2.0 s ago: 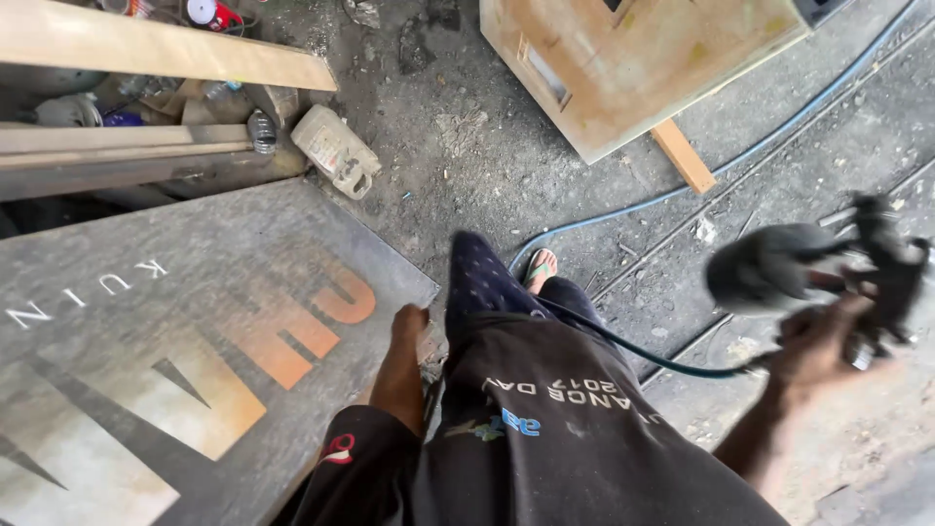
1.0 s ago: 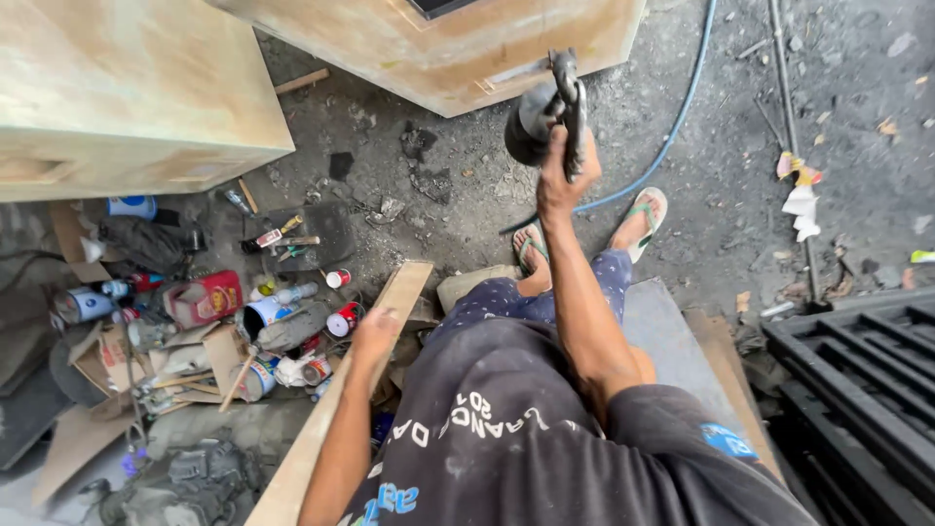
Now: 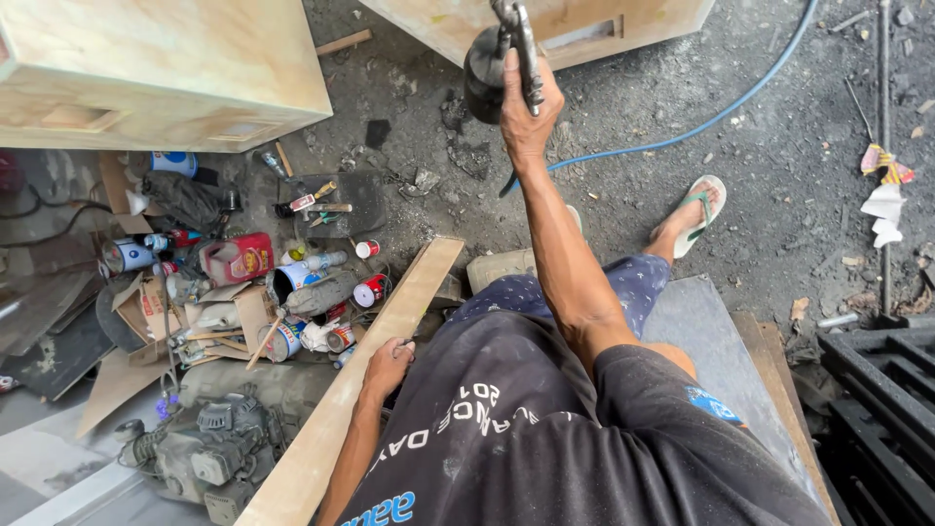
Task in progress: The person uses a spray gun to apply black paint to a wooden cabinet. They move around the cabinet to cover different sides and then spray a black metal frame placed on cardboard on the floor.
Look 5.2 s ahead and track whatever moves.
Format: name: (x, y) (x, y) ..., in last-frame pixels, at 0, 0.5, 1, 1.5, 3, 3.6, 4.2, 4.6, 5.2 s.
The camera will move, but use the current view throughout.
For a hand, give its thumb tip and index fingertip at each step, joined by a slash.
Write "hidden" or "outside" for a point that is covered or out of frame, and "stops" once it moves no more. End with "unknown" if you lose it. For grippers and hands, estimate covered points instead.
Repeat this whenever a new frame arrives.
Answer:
black paint spray gun: (507, 61) (485, 51) (536, 46) (599, 42) (608, 56) (619, 56) (575, 66) (513, 68) (526, 63)
blue air hose: (694, 133) (693, 111) (695, 119) (702, 125) (681, 118) (689, 112) (666, 112) (675, 106) (679, 102)
left hand: (410, 348)/(409, 346) (402, 359)/(404, 360) (390, 345)/(392, 344) (390, 348)/(392, 347) (399, 354)/(398, 354) (399, 357)/(400, 358) (403, 363)/(404, 363) (404, 371)/(405, 371) (406, 373)/(407, 373)
right hand: (510, 59)/(505, 70) (486, 56)/(487, 74) (544, 45)/(535, 56) (600, 41)/(596, 38) (600, 45)/(603, 53) (606, 49)/(609, 50) (561, 52)/(568, 71) (501, 65)/(513, 90) (516, 55)/(516, 68)

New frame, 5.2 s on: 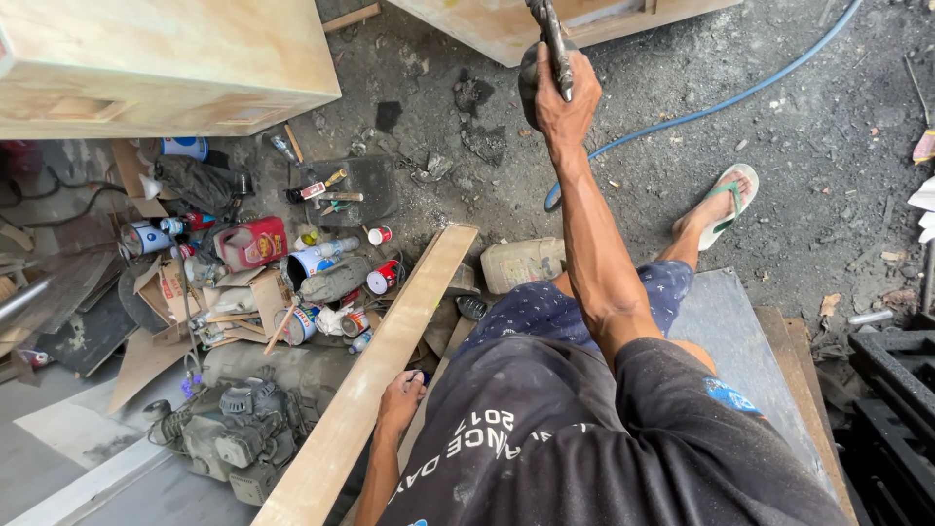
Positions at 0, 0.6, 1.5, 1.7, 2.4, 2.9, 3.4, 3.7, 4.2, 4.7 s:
black paint spray gun: (549, 58) (619, 43) (528, 52) (525, 48) (536, 52) (550, 29) (561, 27) (574, 24) (513, 26) (517, 51)
blue air hose: (723, 105) (724, 105) (719, 93) (722, 95) (724, 95) (712, 84) (732, 68) (726, 57) (715, 33) (670, 39)
left hand: (419, 378)/(420, 376) (420, 371)/(420, 369) (424, 380)/(429, 374) (424, 375)/(429, 369) (430, 375)/(433, 376) (434, 371)/(439, 375) (442, 361)/(445, 363) (452, 367)/(452, 367) (456, 364)/(457, 365) (473, 360)/(475, 359)
right hand: (538, 50)/(538, 63) (613, 30)/(613, 27) (513, 51)/(527, 70) (511, 49)/(525, 57) (517, 50)/(534, 72) (528, 22)/(540, 20) (545, 24)/(553, 32) (552, 33)/(565, 9) (494, 47)/(506, 47) (513, 69)/(525, 68)

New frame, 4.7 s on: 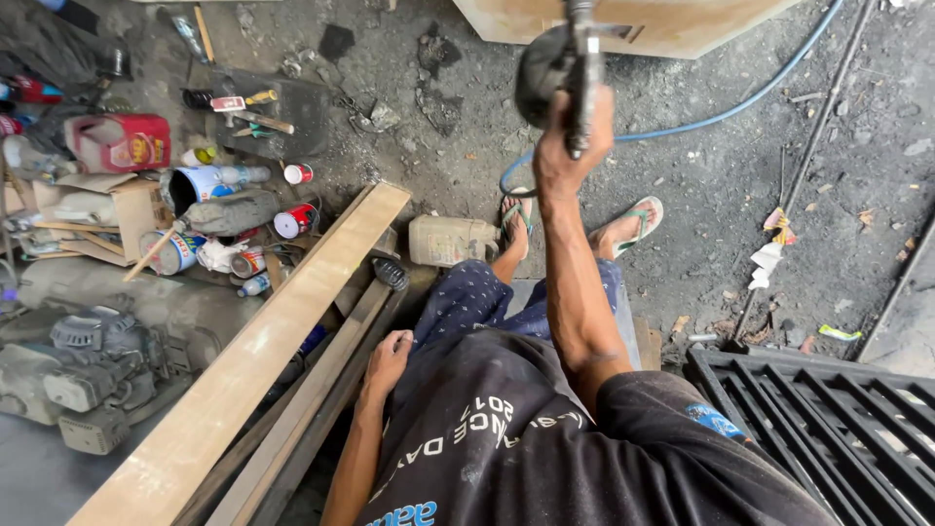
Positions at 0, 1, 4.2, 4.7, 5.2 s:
black paint spray gun: (564, 76) (618, 180) (595, 129) (600, 117) (599, 120)
blue air hose: (701, 123) (672, 112) (668, 155) stops
left hand: (408, 338)/(407, 336) (453, 295)/(444, 289) unknown
right hand: (557, 93)/(564, 93) (626, 170)/(624, 174) (597, 123)/(605, 117) (610, 105)/(615, 123) (607, 111)/(612, 126)

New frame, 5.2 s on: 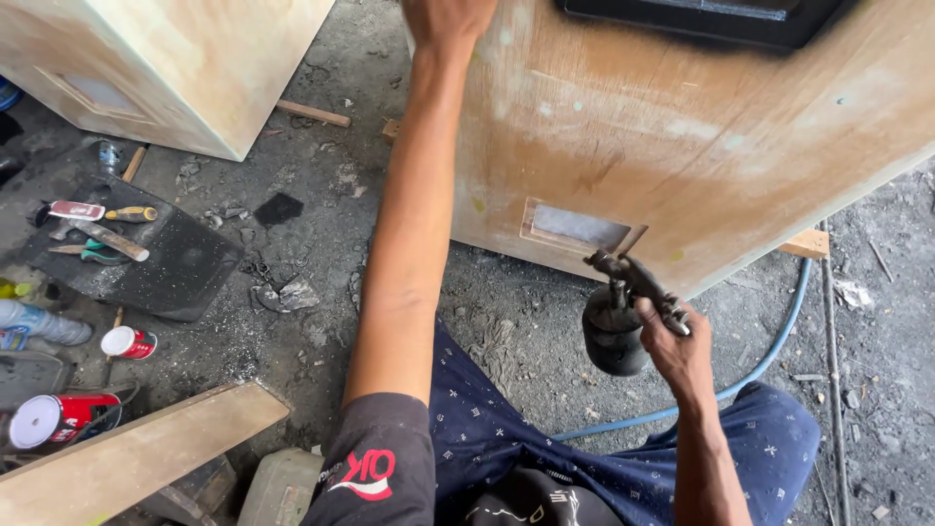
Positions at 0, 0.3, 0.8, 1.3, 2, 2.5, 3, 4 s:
black paint spray gun: (624, 311) (643, 290) (618, 308) (606, 335) (607, 366) (617, 317) (617, 310) (515, 290)
blue air hose: (752, 376) (773, 362) (779, 371) (735, 391) (708, 375) (680, 400) (679, 400) (650, 398)
left hand: (473, 1)/outside (496, 21)/outside (499, 147)/(467, 110) (530, 331)/(513, 311) (487, 368)/(462, 340) (534, 430)/(517, 376) (532, 449)/(513, 389) (510, 464)/(493, 397)
right hand: (639, 297)/(645, 324) (672, 281)/(669, 291) (637, 303)/(638, 330) (619, 321)/(628, 351) (625, 357)/(622, 379) (622, 331)/(622, 320) (612, 321)/(612, 313) (510, 298)/(522, 287)

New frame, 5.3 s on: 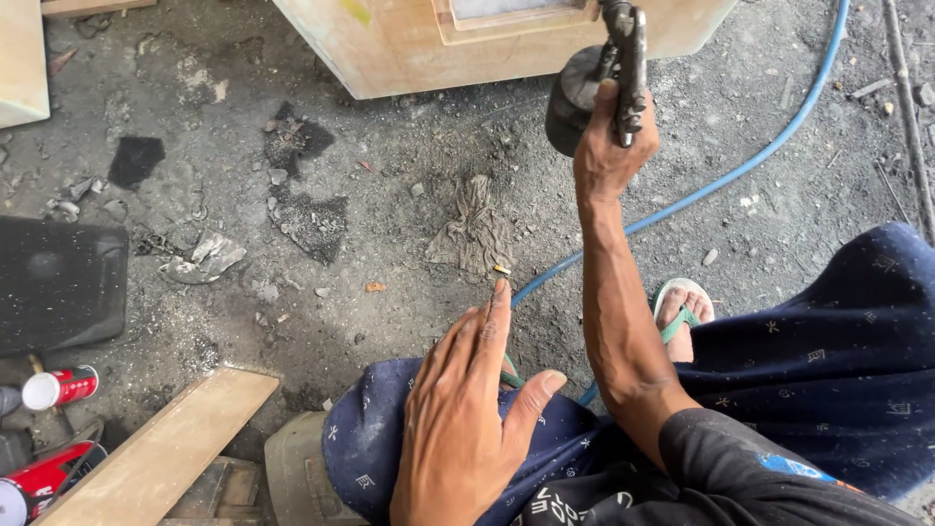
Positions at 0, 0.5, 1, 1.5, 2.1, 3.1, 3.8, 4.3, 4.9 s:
black paint spray gun: (602, 80) (592, 78) (460, 110) (479, 97) (481, 137) (494, 101) (485, 128) (532, 124) (604, 120)
blue air hose: (723, 181) (720, 179) (694, 183) (693, 183) (695, 185) (686, 186) (688, 180) stops
left hand: (557, 373)/(498, 283) (550, 372)/(492, 284) (531, 378)/(473, 291) (526, 385)/(470, 301) (520, 388)/(462, 305) (518, 385)/(459, 302) (525, 387)/(468, 302) (531, 385)/(472, 299) (540, 381)/(481, 295)
right hand: (605, 88)/(603, 86) (589, 86)/(591, 81) (456, 126)/(462, 99) (475, 107)/(483, 89) (475, 137)/(481, 133) (492, 111)/(500, 102) (484, 126)/(486, 119) (526, 115)/(528, 109) (603, 103)/(595, 104)

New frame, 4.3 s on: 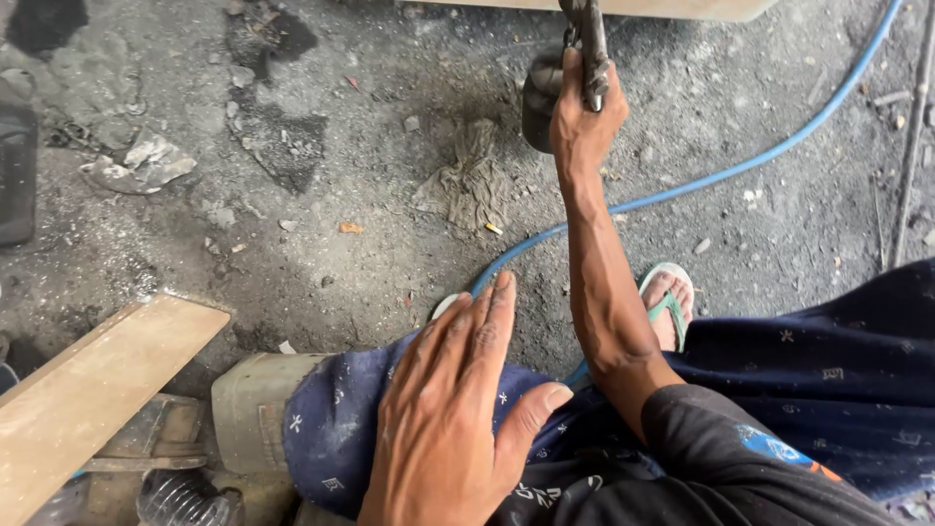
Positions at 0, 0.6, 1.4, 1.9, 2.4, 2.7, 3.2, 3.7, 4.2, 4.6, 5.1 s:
black paint spray gun: (570, 70) (652, 82) (515, 70) (614, 71) (660, 54) (682, 45) (658, 56) (671, 54) (684, 58) (650, 127) (611, 109)
blue air hose: (730, 172) (732, 175) (726, 179) (716, 183) (728, 179) (732, 181) (727, 169) (725, 172) (744, 170) (778, 151) (852, 99)
left hand: (562, 389)/(505, 280) (569, 383)/(514, 275) (557, 386)/(498, 282) (551, 396)/(497, 288) (561, 396)/(507, 284) (558, 394)/(502, 282) (557, 393)/(505, 282) (557, 391)/(503, 282) (561, 391)/(505, 280) (565, 343)/(511, 244) (481, 193)/(433, 182)
right hand: (567, 58)/(568, 50) (660, 62)/(645, 60) (513, 67)/(518, 64) (612, 60)/(605, 60) (670, 43)/(659, 42) (698, 30)/(691, 25) (668, 33)/(654, 31) (680, 40)/(672, 42) (697, 46)/(674, 56) (666, 97)/(652, 126) (593, 90)/(600, 106)

